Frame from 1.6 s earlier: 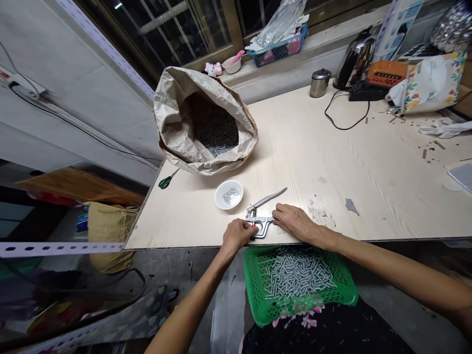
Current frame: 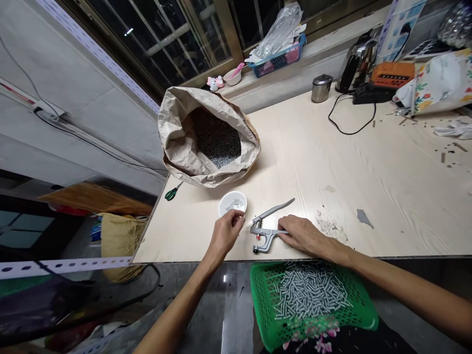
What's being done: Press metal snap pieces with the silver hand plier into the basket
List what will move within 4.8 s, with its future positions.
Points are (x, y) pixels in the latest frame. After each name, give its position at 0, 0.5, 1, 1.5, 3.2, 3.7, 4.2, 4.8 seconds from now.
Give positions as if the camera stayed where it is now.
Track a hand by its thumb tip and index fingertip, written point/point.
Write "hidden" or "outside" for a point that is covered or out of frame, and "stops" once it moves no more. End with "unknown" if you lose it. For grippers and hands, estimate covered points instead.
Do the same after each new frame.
silver hand plier: (268, 233) (266, 231) (267, 233) (267, 234) (269, 235) (271, 236) (273, 236) (283, 228)
small metal snap piece: (244, 215) (257, 238) (259, 242) (258, 244) (261, 247) (262, 248) hidden hidden
left hand: (243, 218)/(244, 217) (259, 237)/(258, 241) (264, 240)/(258, 248) (262, 243)/(257, 248) (267, 249)/(255, 256) (268, 248)/(256, 256) unknown
right hand: (281, 232)/(283, 233) (278, 231)/(280, 233) (278, 231)/(280, 232) (279, 233)/(281, 235) (274, 222)/(271, 206) (289, 239)/(273, 212) (290, 239)/(277, 215) (290, 229)/(290, 226)

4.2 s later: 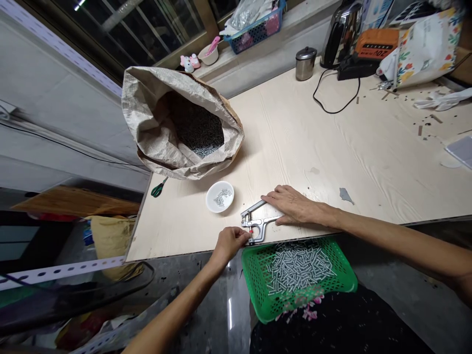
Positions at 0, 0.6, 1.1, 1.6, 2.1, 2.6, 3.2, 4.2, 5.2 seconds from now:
silver hand plier: (260, 222) (270, 213) (253, 223) (254, 223) (250, 222) (247, 222) (248, 222) (242, 225) (246, 222)
small metal snap piece: hidden hidden hidden hidden hidden hidden (221, 198) (207, 201) (236, 231)
right hand: (277, 223)/(263, 202) (276, 214)/(277, 211) (275, 202)/(273, 198) (272, 188)/(269, 193) (271, 188)/(269, 193) (272, 188)/(268, 193) (271, 188)/(268, 193) (215, 194)/(210, 194) (260, 222)/(262, 226)

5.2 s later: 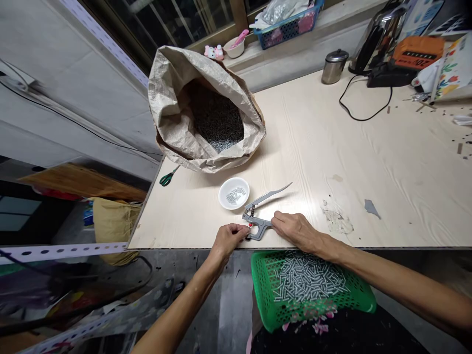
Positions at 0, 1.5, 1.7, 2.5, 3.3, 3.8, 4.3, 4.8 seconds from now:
silver hand plier: (260, 222) (262, 226) (263, 227) (273, 220) (258, 222) stops
small metal snap piece: (249, 230) (251, 238) hidden hidden (249, 232) (263, 258) hidden hidden
left hand: (254, 227)/(249, 231) (256, 236)/(247, 243) unknown
right hand: (275, 224)/(276, 228) (284, 231)/(271, 206) (284, 228)/(271, 208) (282, 219)/(284, 219) (274, 219)/(277, 222) (273, 219)/(276, 222) (273, 218)/(276, 220) (277, 218)/(279, 225)

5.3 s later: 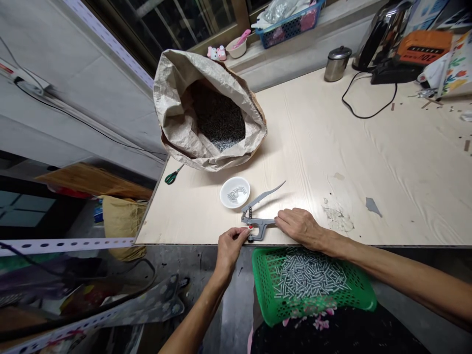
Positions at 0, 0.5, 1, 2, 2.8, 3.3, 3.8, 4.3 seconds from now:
left hand: (252, 228)/(250, 231) (253, 232)/(249, 237) (256, 233)/(248, 241) (255, 229)/(252, 228) (281, 219)/(280, 215) (250, 227)/(245, 237) (247, 229)/(246, 234) (246, 208)/(248, 212)
right hand: (280, 219)/(282, 226) (280, 220)/(282, 227) (279, 219)/(279, 223) (282, 224)/(280, 205) (281, 218)/(280, 206) (276, 228)/(277, 222) (274, 221)/(277, 224) (274, 221)/(278, 224)

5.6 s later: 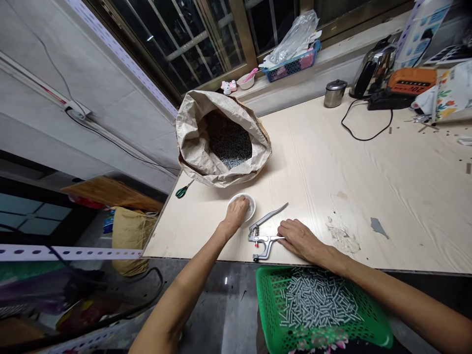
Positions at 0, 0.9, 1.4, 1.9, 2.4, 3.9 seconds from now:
silver hand plier: (265, 239) (266, 241) (265, 240) (265, 241) (267, 241) (279, 229)
small metal snap piece: hidden (249, 243) (255, 250) (256, 251) (257, 251) hidden
left hand: (245, 206)/(248, 208) (251, 241)/(250, 242) (256, 247)/(255, 250) (260, 250)/(255, 254) (261, 250)/(254, 256) (284, 233)/(282, 229)
right hand: (280, 237)/(282, 240) (279, 238)/(283, 244) (280, 236)/(284, 243) (281, 235)/(285, 244) (280, 250)/(278, 231) (288, 229)/(288, 231)

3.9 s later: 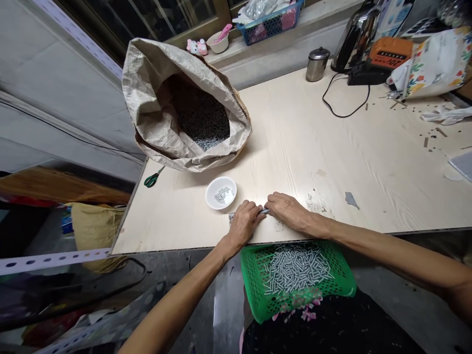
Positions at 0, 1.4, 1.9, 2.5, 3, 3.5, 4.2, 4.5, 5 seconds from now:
silver hand plier: (260, 212) (248, 223) (249, 219) (248, 218) (249, 220) (249, 221) stops
small metal snap piece: hidden hidden hidden hidden (232, 228) (239, 229) (240, 236) stops
left hand: (266, 215)/(264, 212) (236, 228)/(235, 236) (234, 212)/(235, 213) (232, 192)/(231, 194) (235, 228)/(233, 228) (242, 228)/(239, 229) (245, 236)/(239, 238) stops
right hand: (270, 211)/(270, 213) (259, 220)/(263, 223) (261, 217)/(265, 219) (260, 216)/(264, 216) (263, 215)/(267, 222) (264, 215)/(268, 223) (263, 217)/(266, 223) (263, 232)/(258, 207) (265, 225)/(260, 208)

